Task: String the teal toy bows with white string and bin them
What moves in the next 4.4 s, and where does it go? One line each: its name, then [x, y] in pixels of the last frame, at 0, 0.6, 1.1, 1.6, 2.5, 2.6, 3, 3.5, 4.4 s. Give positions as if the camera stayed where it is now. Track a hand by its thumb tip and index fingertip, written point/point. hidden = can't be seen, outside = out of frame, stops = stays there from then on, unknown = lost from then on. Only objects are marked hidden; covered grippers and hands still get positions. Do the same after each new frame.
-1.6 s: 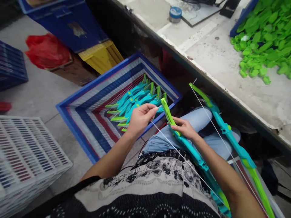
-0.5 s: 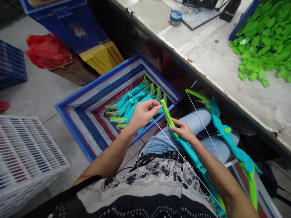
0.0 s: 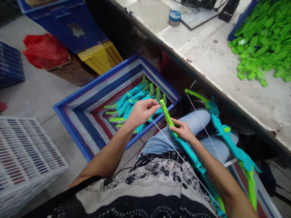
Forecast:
teal and green toy bow: [198, 165] [195, 163] [194, 162] [202, 159] [204, 162] [203, 160] [207, 164] [202, 167] [202, 164]
teal and green toy bow: [225, 131] [225, 131] [225, 131] [225, 131] [225, 131] [225, 131] [225, 131] [225, 131] [232, 144]
white bow string: [183, 160] [185, 159] [185, 156] [173, 98] [202, 163] [203, 163] [205, 161] [192, 163] [180, 160]
left hand: [161, 106]/[160, 109] [164, 105]/[163, 103] [168, 106]/[165, 104] [175, 95]/[177, 98] [179, 95]/[172, 96] [176, 94]/[171, 96] [181, 98]/[178, 98] [176, 103]/[175, 105] [178, 149]/[186, 147]
right hand: [168, 128]/[167, 118] [169, 123]/[167, 114] [167, 101]/[166, 106] [179, 99]/[176, 103] [178, 96]/[174, 87] [177, 96]/[171, 93] [178, 95]/[175, 100] [177, 102]/[173, 104] [216, 131]/[227, 125]

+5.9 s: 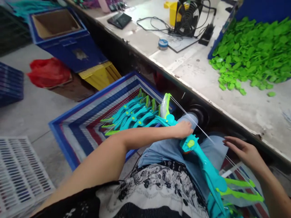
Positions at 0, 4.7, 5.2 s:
teal and green toy bow: [190, 144] [121, 107] [123, 106]
teal and green toy bow: [192, 140] [124, 109] [125, 109]
left hand: [188, 132]/[189, 132] [126, 107]/[119, 106] [126, 105]/[119, 105]

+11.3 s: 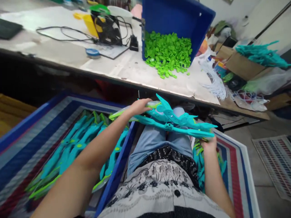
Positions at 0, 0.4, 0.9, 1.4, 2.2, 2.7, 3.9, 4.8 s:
teal and green toy bow: [183, 120] [190, 120] [186, 120] [182, 116] [171, 110] [173, 108] stops
teal and green toy bow: [165, 117] [167, 116] [168, 119] [168, 121] [168, 134] [169, 129] stops
teal and green toy bow: [169, 128] [164, 130] [170, 141] stops
small green plastic cap: hidden hidden hidden hidden hidden [176, 78] [178, 111] [174, 112]
left hand: [151, 109]/[152, 101] [163, 107]/[161, 104] [161, 112]/[156, 110] [159, 111]/[158, 99] [171, 113]/[171, 105] [173, 110]/[172, 104] [176, 106]/[173, 108] [175, 109]/[172, 108]
right hand: [213, 128]/[204, 123] [212, 136]/[202, 136] [195, 131]/[196, 123] [189, 122]/[185, 116] [177, 140]/[176, 131] [176, 80]/[175, 78] [178, 110]/[178, 113] [173, 110]/[173, 113]

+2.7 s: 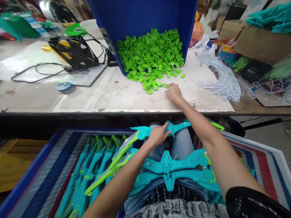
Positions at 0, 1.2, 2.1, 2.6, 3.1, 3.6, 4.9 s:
teal and green toy bow: [170, 128] [171, 129] [171, 129] [171, 130] [169, 135] stops
small green plastic cap: [167, 87] [175, 136] [171, 136] hidden hidden hidden hidden
small green plastic cap: hidden hidden hidden hidden hidden [160, 84] [170, 135]
left hand: [170, 132]/[168, 122] [171, 129]/[169, 128] [172, 133]/[169, 128] [169, 133]/[169, 126] [169, 140]/[171, 131] [169, 136]/[170, 129] [169, 128]/[172, 129]
right hand: [167, 91]/[166, 88] [175, 137]/[177, 137] [169, 135]/[171, 135] [166, 142]/[169, 143] [154, 87]/[157, 86] [161, 84]/[162, 84] [169, 139]/[167, 132]

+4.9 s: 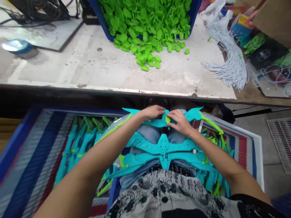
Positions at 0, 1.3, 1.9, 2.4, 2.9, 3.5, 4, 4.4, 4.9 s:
teal and green toy bow: [166, 119] [161, 118] [158, 118] [163, 117] [161, 118] [161, 117] [169, 118] [165, 118] [163, 113]
small green plastic cap: [167, 120] [165, 119] [164, 119] [163, 117] [162, 116] [162, 116] [169, 117] [166, 118] hidden
white bow string: hidden hidden [238, 83] [231, 103] [228, 115] [222, 116] [184, 117] [200, 137] [156, 131]
left hand: [166, 112]/[169, 114] [167, 115]/[164, 110] [170, 120]/[167, 110] [189, 120]/[186, 117] [209, 129]/[209, 130] [218, 132]/[214, 133] [138, 92]/[144, 96] [175, 135]/[169, 126] [115, 122]/[118, 122]
right hand: [166, 124]/[164, 116] [207, 93]/[203, 93] [237, 79]/[235, 82] [229, 106]/[228, 105] [225, 130]/[223, 130] [216, 130]/[215, 127] [221, 132]/[230, 122] [166, 126]/[163, 121] [164, 117]/[157, 111]

